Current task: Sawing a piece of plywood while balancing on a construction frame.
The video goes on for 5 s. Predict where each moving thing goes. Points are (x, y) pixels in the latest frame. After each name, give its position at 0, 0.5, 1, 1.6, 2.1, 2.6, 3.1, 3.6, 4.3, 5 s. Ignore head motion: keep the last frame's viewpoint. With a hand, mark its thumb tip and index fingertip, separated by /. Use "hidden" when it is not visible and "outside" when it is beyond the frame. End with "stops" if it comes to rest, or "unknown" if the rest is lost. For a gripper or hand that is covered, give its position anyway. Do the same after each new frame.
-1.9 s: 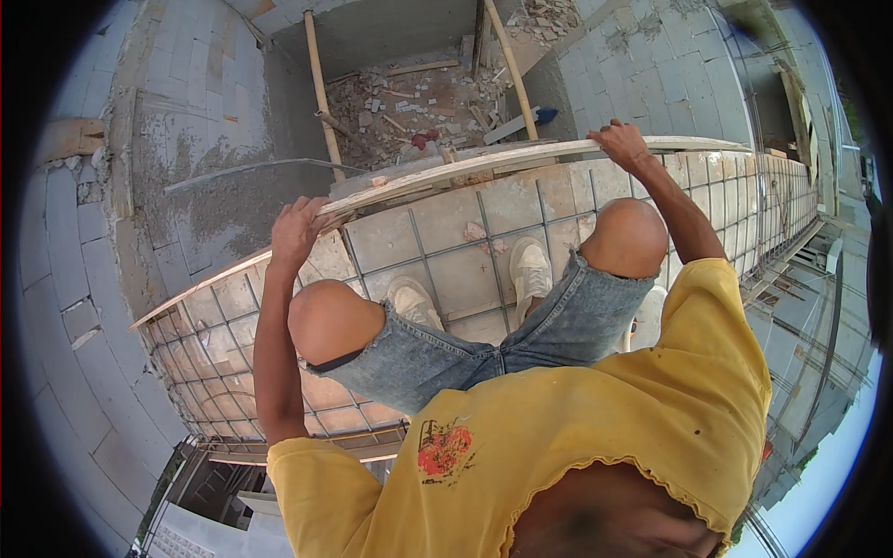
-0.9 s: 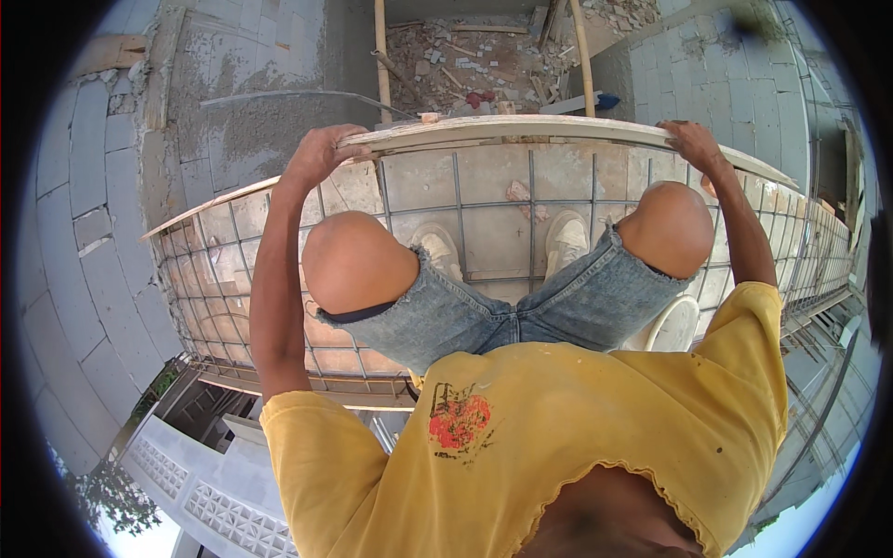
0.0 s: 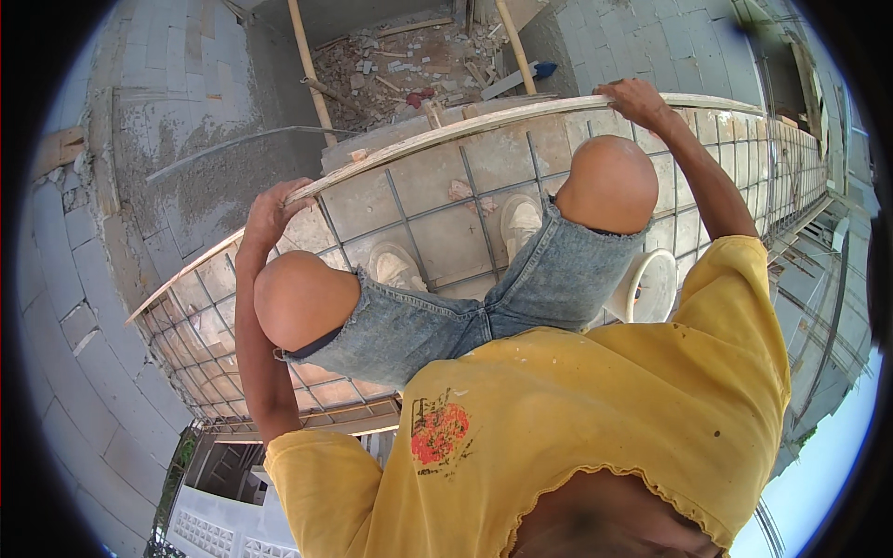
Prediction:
notched plywood board: (453, 133) (460, 123) (581, 96) (514, 112) (474, 134) (479, 134) (488, 134) (510, 115) (540, 102) (550, 118)
left hand: (312, 201)/(306, 182) (295, 209)/(297, 178) (466, 140)/(475, 106) (423, 159)/(427, 123) (352, 197)/(345, 165) (351, 208)/(348, 178) (414, 191)/(406, 128) (429, 150)/(437, 126) (409, 150)/(416, 128) (446, 153)/(455, 129)
right hand: (611, 105)/(595, 87) (600, 95)/(579, 87) (579, 89)/(575, 92) (609, 104)/(591, 96) (622, 115)/(604, 104) (625, 115)/(606, 106) (625, 111)/(603, 103) (652, 119)/(654, 100) (635, 288)/(633, 281) (642, 282)/(642, 283)

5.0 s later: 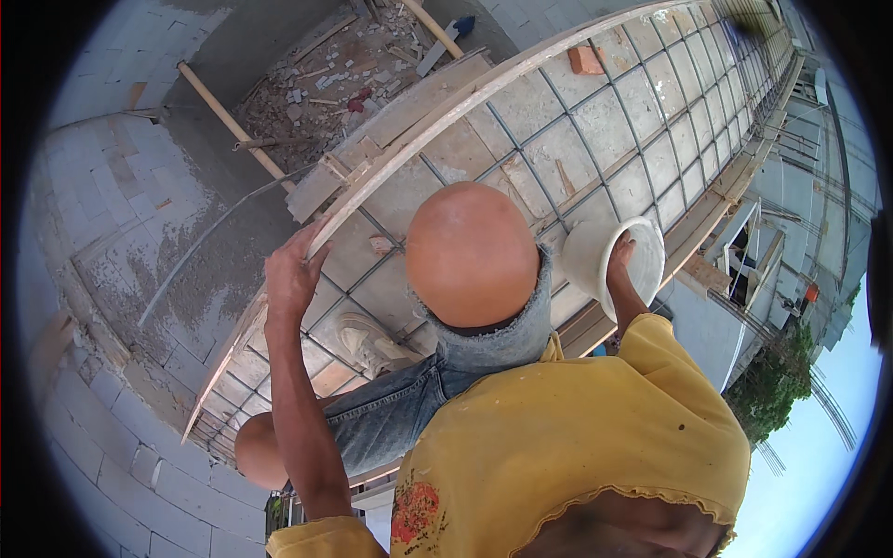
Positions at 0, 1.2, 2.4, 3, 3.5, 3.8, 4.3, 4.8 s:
notched plywood board: (412, 142) (358, 187) (342, 210) (361, 189) (339, 209) (332, 219) stops
left hand: (325, 245)/(320, 216) (325, 267)/(322, 230) (295, 288)/(285, 265) (315, 278)/(310, 249) stops
right hand: (608, 228)/(609, 229) (617, 250)/(615, 246) (529, 78)/(498, 68) (527, 85)/(495, 69) (343, 158)/(339, 160) (345, 181)/(346, 179) (342, 187)/(339, 189) (339, 191)/(344, 191)

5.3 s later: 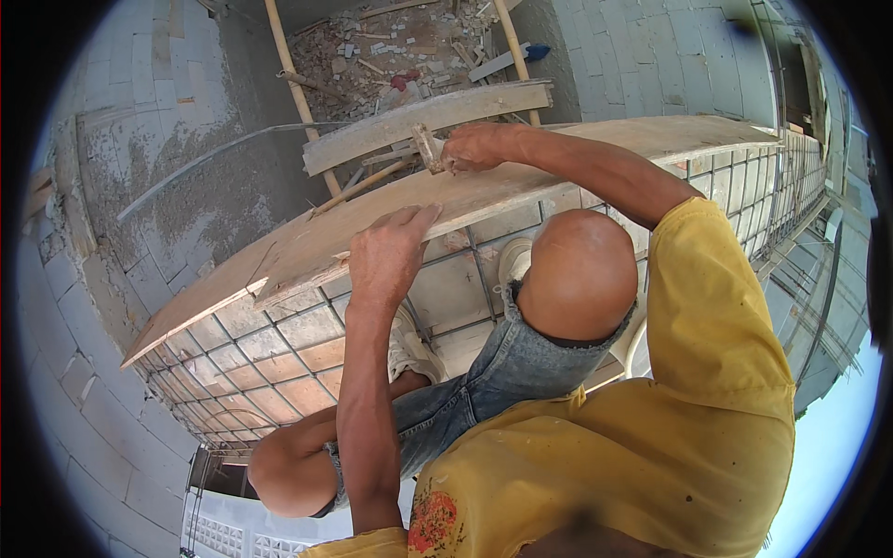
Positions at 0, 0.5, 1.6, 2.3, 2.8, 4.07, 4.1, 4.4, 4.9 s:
notched plywood board: (474, 193) (490, 181) (477, 187) stops
right hand: (459, 163)/(453, 165) (506, 147)/(502, 145) (496, 154)/(493, 155) (459, 158)/(454, 159) (452, 165)/(450, 163) (460, 164)/(452, 164) (460, 162)/(453, 162) (457, 164)/(452, 160) (458, 169)/(452, 168)

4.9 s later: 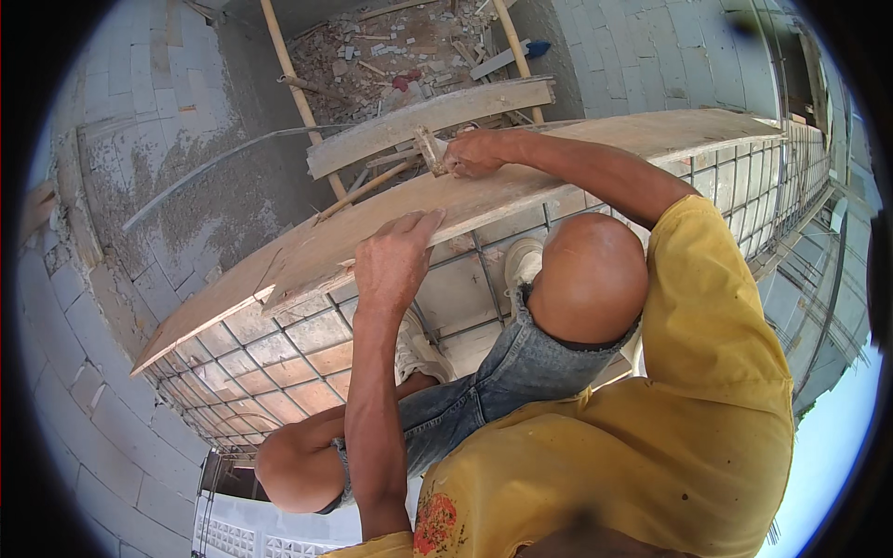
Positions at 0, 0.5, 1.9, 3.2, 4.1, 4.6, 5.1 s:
notched plywood board: (477, 197) (494, 183) (743, 545) (311, 514) outside hidden hidden
right hand: (459, 173)/(453, 171) (722, 138)/(723, 126) (810, 472)/(819, 406) (642, 434)/(647, 408) (601, 505)/(585, 454) (825, 427)/(802, 421) (848, 407)/(835, 394)

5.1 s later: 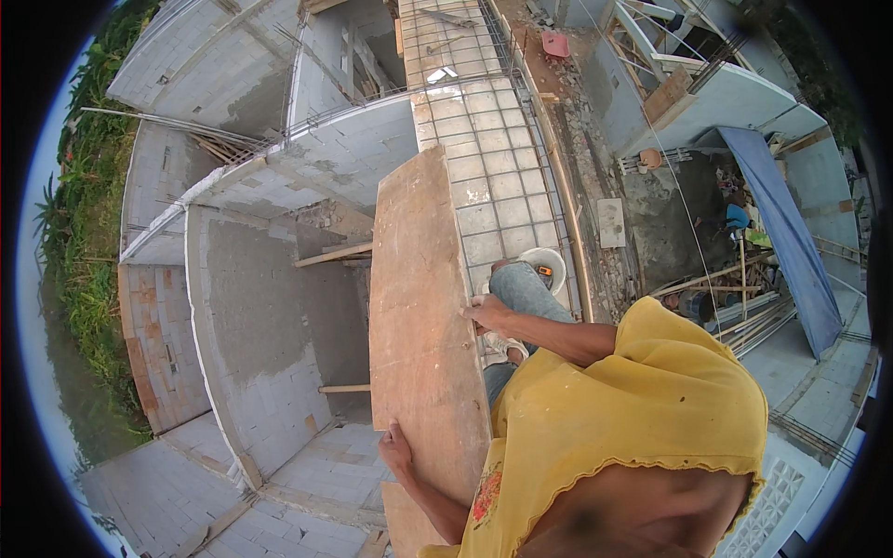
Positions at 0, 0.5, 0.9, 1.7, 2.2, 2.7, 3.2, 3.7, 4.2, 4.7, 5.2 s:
notched plywood board: (426, 328) (430, 256) (410, 175) (401, 97) (413, 71) (397, 71) (420, 46) (439, 38) (414, 71) (390, 117) (395, 130)
left hand: (391, 419)/(401, 433) (388, 339)/(394, 361) (367, 256)/(375, 282) (361, 156)/(365, 180) (395, 129)/(405, 152) (394, 119)/(406, 140) (417, 67)/(432, 82) (433, 45)/(447, 59) (425, 77)/(438, 89) (399, 126)/(409, 137) (411, 139)/(415, 151)
right hand: (459, 309)/(461, 312) (466, 234)/(471, 242) (441, 142)/(446, 153) (426, 71)/(431, 80) (437, 49)/(443, 57) (419, 47)/(425, 53) (438, 32)/(445, 38) (440, 20)/(446, 23) (425, 47)/(431, 51) (393, 93)/(396, 94) (398, 105)/(400, 106)

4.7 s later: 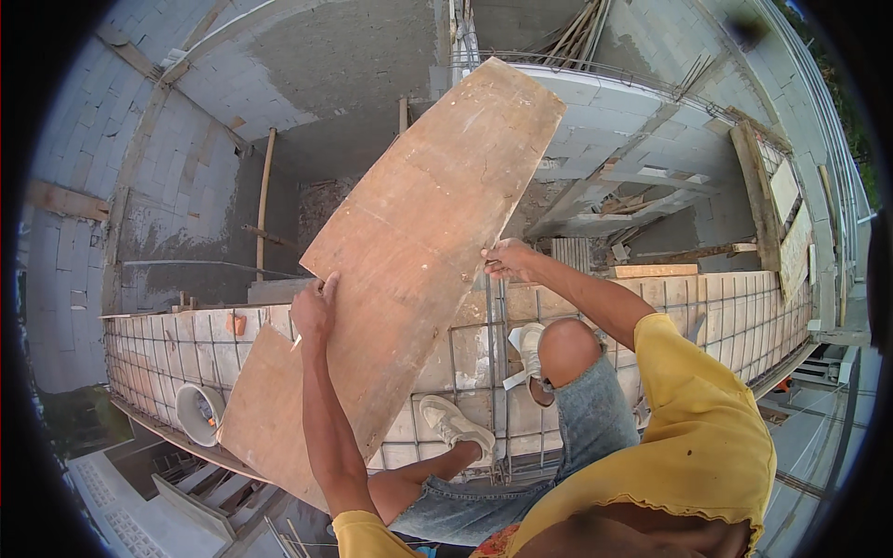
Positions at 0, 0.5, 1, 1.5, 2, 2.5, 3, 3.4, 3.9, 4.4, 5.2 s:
notched plywood board: (402, 248) (415, 249) (427, 274) (422, 258) (422, 258) (422, 258) (422, 258) (422, 258) (422, 258) (412, 277) (426, 275)
hand saw: hidden hidden hidden (668, 352) (675, 357) (663, 349) (695, 369) (688, 362) (543, 182) (456, 213) (503, 210)
left hand: (338, 275)/(326, 291) (364, 284)/(352, 288) (378, 314)/(373, 299) (320, 303)/(313, 290) (272, 322)/(264, 303) (289, 261)/(286, 244) (281, 266)/(280, 249) (275, 313)/(268, 297) (304, 396)/(293, 379) (355, 412)/(343, 420) (332, 432)/(349, 432)
right hand: (481, 253)/(484, 257) (480, 255)/(483, 257) (524, 261)/(524, 251) (664, 369)/(677, 358) (640, 386)/(644, 383) (644, 393)/(656, 382) (632, 413)/(644, 410) (671, 390)/(681, 389) (562, 209)/(553, 195) (507, 262)/(491, 253) (496, 255)/(501, 227)

